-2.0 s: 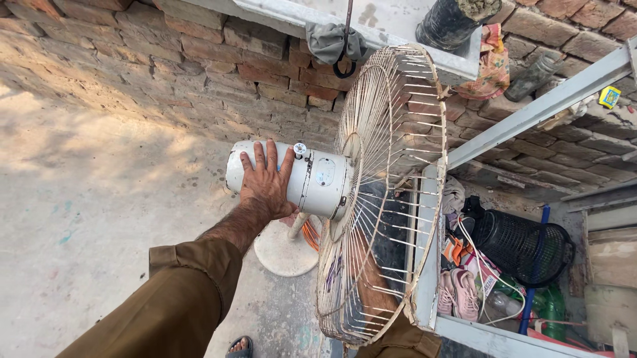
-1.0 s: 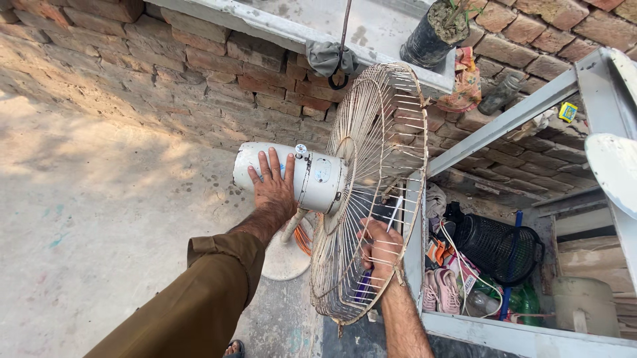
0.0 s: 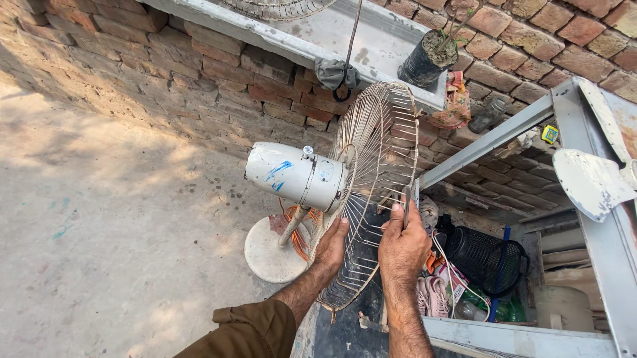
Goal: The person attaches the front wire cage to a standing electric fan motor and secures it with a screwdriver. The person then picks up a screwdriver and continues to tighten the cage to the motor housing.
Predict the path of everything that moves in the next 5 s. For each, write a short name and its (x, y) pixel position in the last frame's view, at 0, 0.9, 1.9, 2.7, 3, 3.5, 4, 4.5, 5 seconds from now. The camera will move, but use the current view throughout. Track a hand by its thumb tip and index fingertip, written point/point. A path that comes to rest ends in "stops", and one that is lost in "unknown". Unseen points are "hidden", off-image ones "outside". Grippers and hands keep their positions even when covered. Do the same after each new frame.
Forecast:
purple-handled flathead screwdriver: (405, 224) (428, 231) outside outside outside outside (556, 327) (492, 270) (382, 226)
left hand: (345, 218)/(339, 217) (378, 211)/(363, 178) outside outside outside outside (536, 270)/(533, 262) (466, 263)/(473, 246) (380, 237)/(388, 229)
right hand: (399, 205)/(403, 198) (427, 222)/(428, 206) outside outside outside outside (548, 287)/(547, 275) (486, 226)/(487, 223) (448, 181)/(446, 179)

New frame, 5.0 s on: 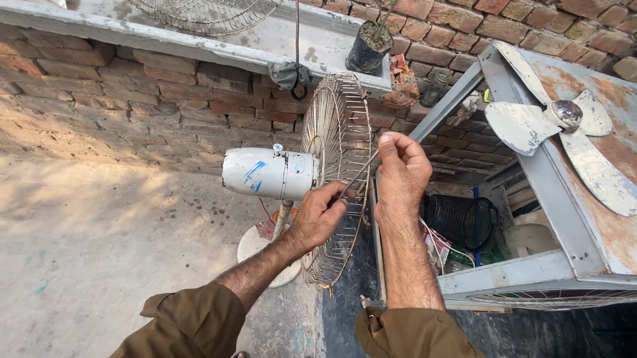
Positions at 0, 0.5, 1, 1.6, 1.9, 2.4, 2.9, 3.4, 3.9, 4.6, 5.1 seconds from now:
purple-handled flathead screwdriver: (343, 192) (338, 163) (333, 174) (334, 181) (333, 186) (327, 209) (315, 230) (323, 250) (364, 301) outside outside
left hand: (343, 200)/(349, 193) (335, 183)/(337, 173) (332, 193)/(333, 187) (333, 196)/(333, 189) (335, 200)/(332, 188) (333, 225)/(329, 208) (320, 247)/(316, 227) (326, 269)/(324, 248) (362, 331)/(361, 296) outside outside
right hand: (386, 140)/(385, 139) (335, 161)/(333, 158) (333, 177)/(330, 175) (332, 187)/(331, 178) (339, 188)/(334, 180) (331, 219)/(324, 207) (315, 244)/(307, 231) (321, 272)/(316, 253) (361, 333)/(356, 303) outside outside

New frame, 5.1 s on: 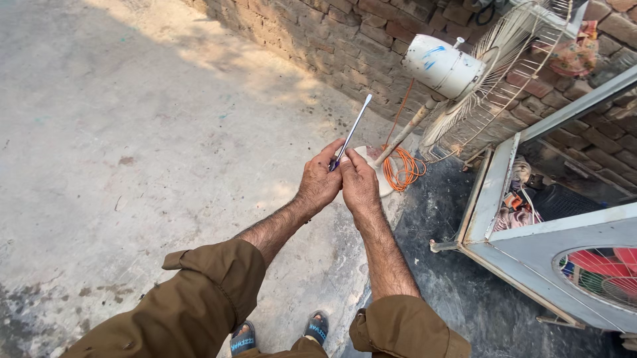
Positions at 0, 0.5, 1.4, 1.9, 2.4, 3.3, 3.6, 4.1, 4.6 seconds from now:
purple-handled flathead screwdriver: (346, 141) (253, 171) (230, 224) (241, 242) (247, 250) (258, 202) (285, 170) (366, 145) (400, 116)
small metal screw: hidden hidden hidden (248, 249) (254, 233) (268, 195) (302, 168) (381, 156) (408, 134)
left hand: (344, 164)/(342, 140) (259, 190)/(251, 175) (235, 238)/(234, 237) (244, 252)/(243, 250) (249, 259)/(247, 255) (261, 213)/(257, 205) (287, 187)/(281, 166) (370, 164)/(374, 150) (400, 136)/(404, 135)
right hand: (345, 160)/(346, 150) (280, 191)/(287, 177) (263, 242)/(266, 242) (260, 252)/(260, 250) (259, 259)/(259, 254) (272, 201)/(272, 197) (303, 172)/(306, 170) (377, 160)/(378, 157) (408, 137)/(411, 136)

